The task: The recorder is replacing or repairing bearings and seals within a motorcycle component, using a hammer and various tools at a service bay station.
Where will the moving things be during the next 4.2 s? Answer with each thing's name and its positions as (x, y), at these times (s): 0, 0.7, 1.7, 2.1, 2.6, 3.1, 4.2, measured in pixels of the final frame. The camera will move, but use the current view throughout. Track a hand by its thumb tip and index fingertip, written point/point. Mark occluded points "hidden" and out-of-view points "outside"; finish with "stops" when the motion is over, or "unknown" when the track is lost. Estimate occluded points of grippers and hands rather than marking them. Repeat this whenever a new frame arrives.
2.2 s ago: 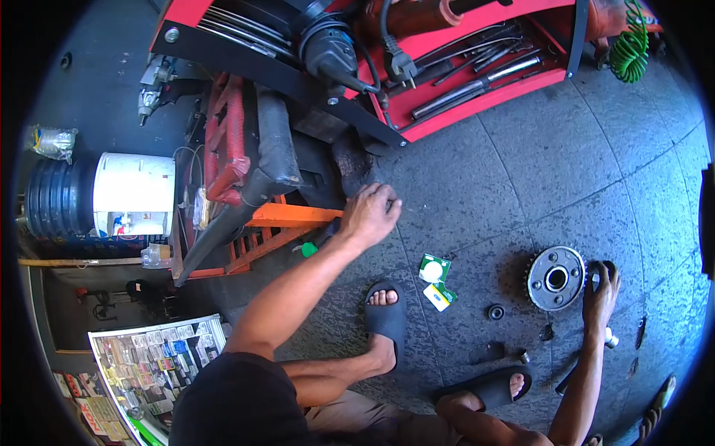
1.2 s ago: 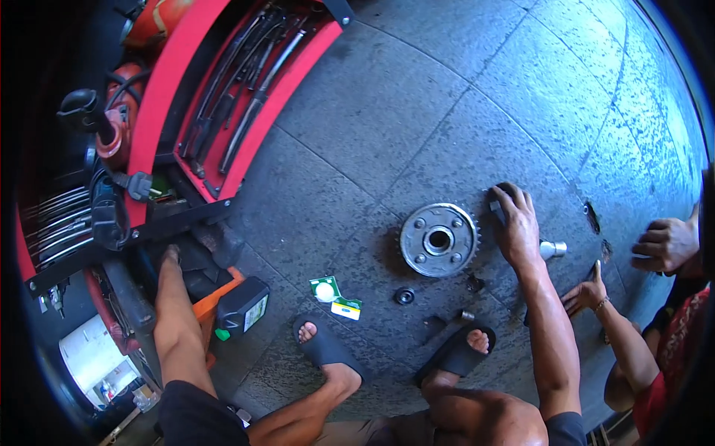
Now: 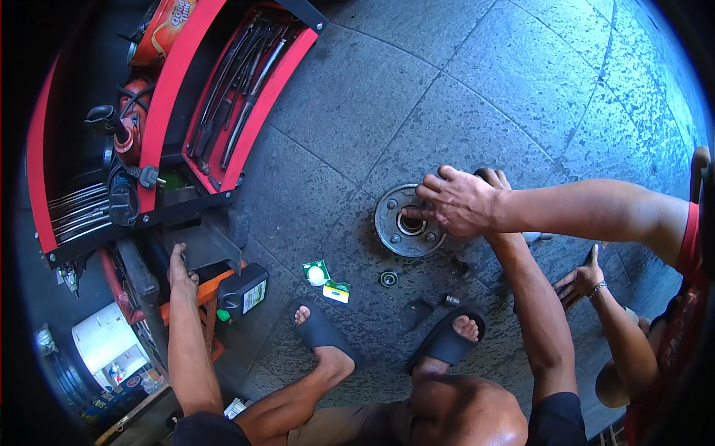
grey steel beam section: (208, 245) (254, 265) (463, 173) (439, 190) (471, 191) stops
ball-peen hammer: (538, 239) (538, 239) (538, 239) (538, 239) (534, 243) (537, 242) (486, 219)
left hand: (183, 242)/(184, 251) (236, 286)/(231, 284) (416, 209)/(422, 144) (420, 220)/(431, 148) (443, 221)/(430, 148) (449, 218)/(428, 149) (450, 220)/(433, 150)
right hand: (446, 208)/(430, 196) (472, 204)/(464, 189) (474, 260)/(475, 247) (478, 193)/(473, 177) (520, 269)/(539, 261) (502, 274)/(513, 260) (468, 247)/(489, 245)

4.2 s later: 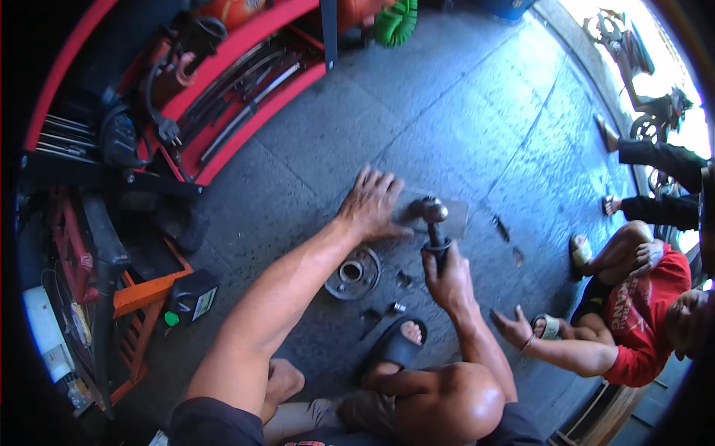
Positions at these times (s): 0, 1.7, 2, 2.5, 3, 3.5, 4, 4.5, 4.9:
ball-peen hammer: (437, 232) (447, 233) (454, 221) (454, 230) (462, 222) (477, 226) (453, 235) (454, 230) (456, 240)
right hand: (427, 249)/(441, 249) (433, 248)/(453, 249) (442, 246)/(457, 245) (441, 247)/(454, 245) (448, 249)/(462, 248) (452, 252)/(462, 248) (444, 255)/(455, 252) (443, 256)/(454, 252) (442, 266)/(452, 263)

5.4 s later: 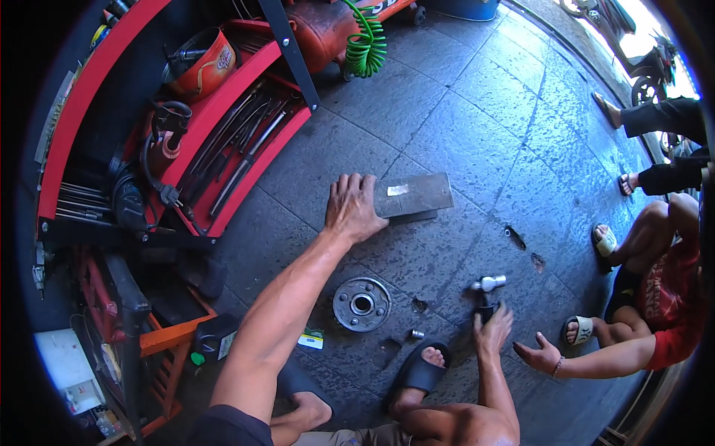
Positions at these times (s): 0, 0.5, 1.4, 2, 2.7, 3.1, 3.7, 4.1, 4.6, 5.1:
small metal shim strip: (398, 191) (391, 176) (392, 218) (392, 244) (360, 290) (364, 313) stops
left hand: (383, 219)/(373, 179) (389, 183)/(386, 172) (384, 220)/(380, 216) (383, 251)/(382, 244) (360, 297)/(359, 288) (357, 315)/(359, 309) (357, 311)/(353, 304) (360, 323)/(355, 310) (351, 310)/(357, 308) (351, 307)/(357, 312)
right hand: (481, 309)/(498, 299) (398, 183)/(398, 174) (402, 222)/(404, 215) (399, 246)/(403, 243) (370, 293)/(373, 287) (370, 318)/(375, 315) (367, 310)/(367, 310) (362, 318)/(364, 313) (364, 319)/(365, 312) (365, 326)/(364, 318)

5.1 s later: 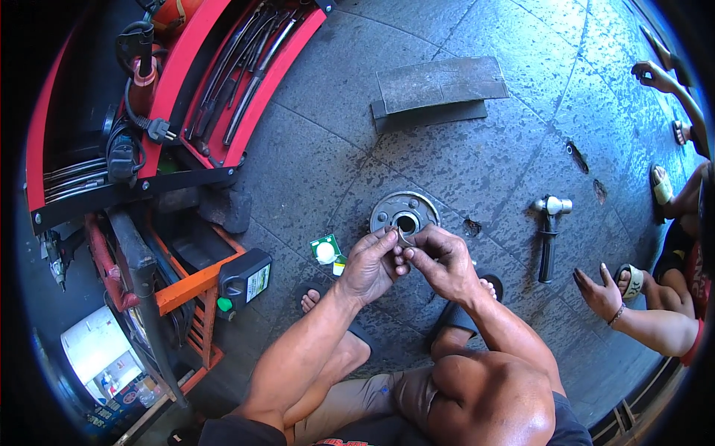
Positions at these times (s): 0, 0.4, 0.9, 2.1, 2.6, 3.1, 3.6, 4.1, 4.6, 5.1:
left hand: (391, 229)/(399, 235) (390, 237)/(399, 243) (389, 242)/(388, 221) (397, 242)/(392, 220) (397, 241)/(392, 221) (408, 238)/(399, 218) (424, 342)/(423, 322) (386, 351)/(389, 333) (375, 357)/(378, 337) (356, 303)/(349, 283)
right hand: (409, 253)/(407, 243) (410, 261)/(406, 247) (405, 242)/(405, 233) (409, 249)/(403, 232) (473, 255)/(474, 239) (404, 334)/(404, 325) (438, 325)/(432, 315) (418, 305)/(421, 300) (428, 308)/(431, 302) (434, 255)/(446, 244)

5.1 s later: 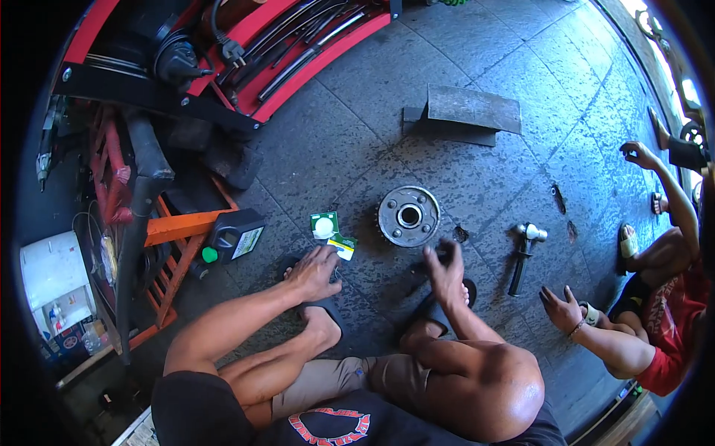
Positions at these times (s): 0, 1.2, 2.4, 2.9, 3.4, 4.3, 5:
small ball bearing: (444, 252) (404, 254) (407, 212) (406, 215) (406, 218) (416, 215) (422, 209)
left hand: (339, 284)/(336, 263) (406, 201)/(408, 180) (399, 197)/(404, 180) (394, 188)/(402, 174) (400, 189)/(390, 158) (403, 203)/(407, 181) (406, 202)/(410, 180)
right hand: (423, 252)/(433, 246) (405, 265)/(410, 241) (410, 221)/(405, 206) (406, 226)/(409, 203) (409, 228)/(407, 202) (425, 222)/(408, 199) (428, 214)/(413, 206)

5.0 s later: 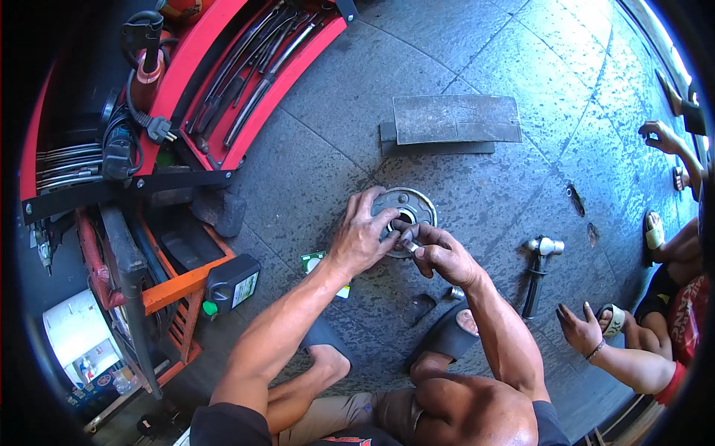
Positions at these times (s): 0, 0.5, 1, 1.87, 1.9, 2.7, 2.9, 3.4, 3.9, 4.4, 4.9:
small ball bearing: (411, 245) (416, 223) (406, 223) (404, 224) (405, 224) (400, 243) (404, 239) (403, 224) (403, 224) hidden hidden
left hand: (395, 235)/(396, 211) (391, 235)/(395, 212) (390, 235)/(394, 211) (393, 236)/(394, 209) (393, 236)/(395, 209) (394, 238)/(396, 211) (394, 240)/(396, 210) (395, 238)/(395, 212) (392, 235)/(396, 213) (381, 237)/(388, 213) (387, 231)/(389, 204)
right hand: (417, 252)/(402, 240) (417, 238)/(420, 208) (418, 232)/(415, 210) (408, 235)/(408, 212) (408, 236)/(410, 212) (398, 252)/(399, 231) (403, 251)/(404, 227) (403, 238)/(406, 211) (407, 233)/(406, 210) (407, 230)/(402, 218) (401, 222)/(398, 211)

